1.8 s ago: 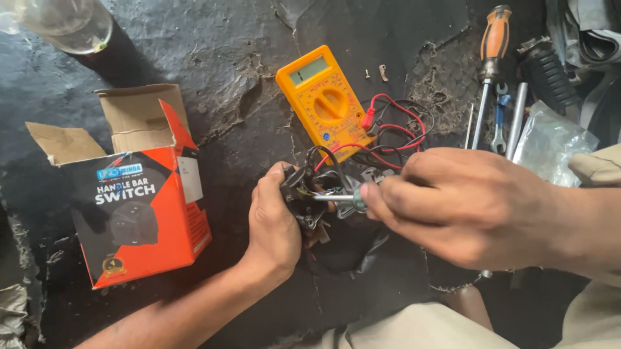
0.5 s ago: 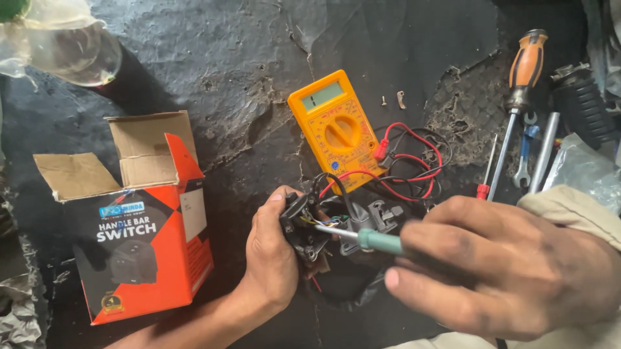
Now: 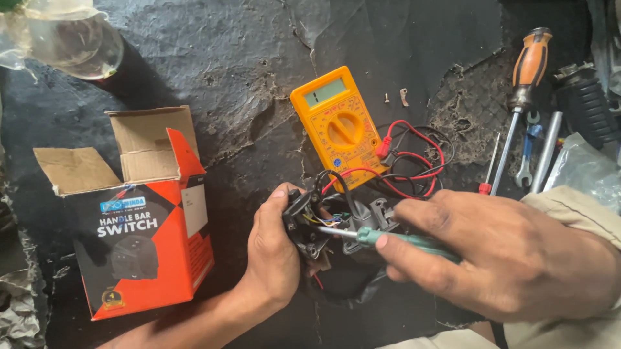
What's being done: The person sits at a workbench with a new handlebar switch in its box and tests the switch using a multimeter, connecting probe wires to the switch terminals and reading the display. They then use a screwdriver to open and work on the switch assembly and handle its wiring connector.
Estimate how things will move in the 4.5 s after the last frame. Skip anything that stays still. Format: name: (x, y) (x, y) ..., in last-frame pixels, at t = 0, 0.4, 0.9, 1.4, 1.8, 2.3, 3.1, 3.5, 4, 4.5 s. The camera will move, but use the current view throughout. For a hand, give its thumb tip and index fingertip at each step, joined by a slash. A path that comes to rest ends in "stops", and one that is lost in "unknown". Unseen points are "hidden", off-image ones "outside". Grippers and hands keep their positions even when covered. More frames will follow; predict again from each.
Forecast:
green-handled screwdriver: (369, 236) (371, 235) (370, 236) (379, 234) (340, 236) (337, 252) (360, 198) (364, 188) (365, 194) (364, 217)
handlebar switch assembly with wiring: (310, 231) (311, 230) (310, 227) (314, 226) (317, 224) (324, 223) (333, 220) (338, 222) (337, 229) (342, 234)
left hand: (275, 188)/(313, 214) (274, 188)/(313, 213) (273, 186)/(313, 211) (270, 187)/(313, 213) (279, 197)/(315, 215) (290, 205)/(313, 214) (331, 219)/(318, 197) (329, 217)/(321, 198) (327, 200)/(323, 204) (341, 213)/(331, 209)
right hand: (409, 283)/(388, 248) (405, 265)/(401, 233) (409, 268)/(400, 237) (376, 244)/(407, 203) (340, 250)/(345, 223) (349, 240)/(354, 225) (353, 242)/(364, 233) (357, 242)/(375, 231) (363, 241)/(369, 235) (358, 255)/(365, 242)

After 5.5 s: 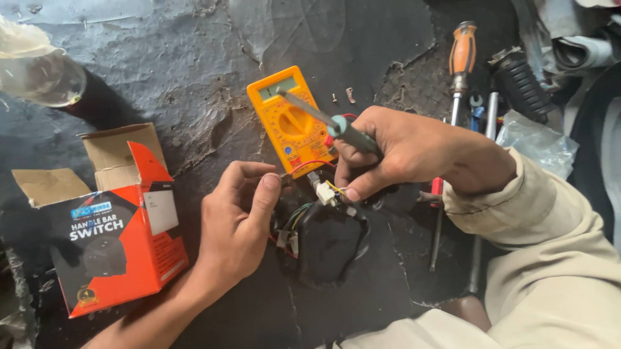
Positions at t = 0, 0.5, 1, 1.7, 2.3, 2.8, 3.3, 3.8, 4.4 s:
green-handled screwdriver: (339, 127) (352, 120) (332, 156) (392, 90) (365, 81) stops
handlebar switch assembly with wiring: (315, 208) (318, 202) (303, 233) (305, 229) (311, 228) (313, 217) (318, 221) (322, 227) (324, 228)
left hand: (270, 175)/(275, 173) (303, 210)/(293, 196) (310, 240)/(306, 208) (309, 236)/(310, 200) (317, 237)/(303, 213) (323, 230)/(305, 219) (322, 233)/(306, 224) (319, 234)/(312, 211) (321, 240)/(307, 226)
right hand: (352, 201)/(382, 158) (342, 206)/(380, 177) (341, 238)/(370, 197) (381, 122)/(396, 120) (338, 230)/(328, 213) (337, 209)/(331, 195) (349, 205)/(348, 195) (350, 109)/(356, 103) (342, 245)/(322, 213)

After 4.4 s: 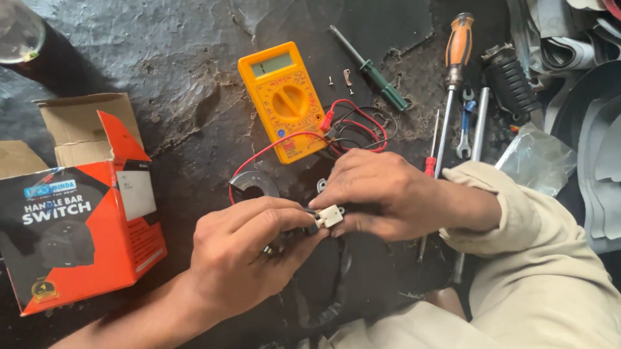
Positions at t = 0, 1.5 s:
left hand: (320, 234)/(307, 220) (305, 214)/(301, 205)
right hand: (340, 239)/(321, 206) (327, 198)/(314, 215)

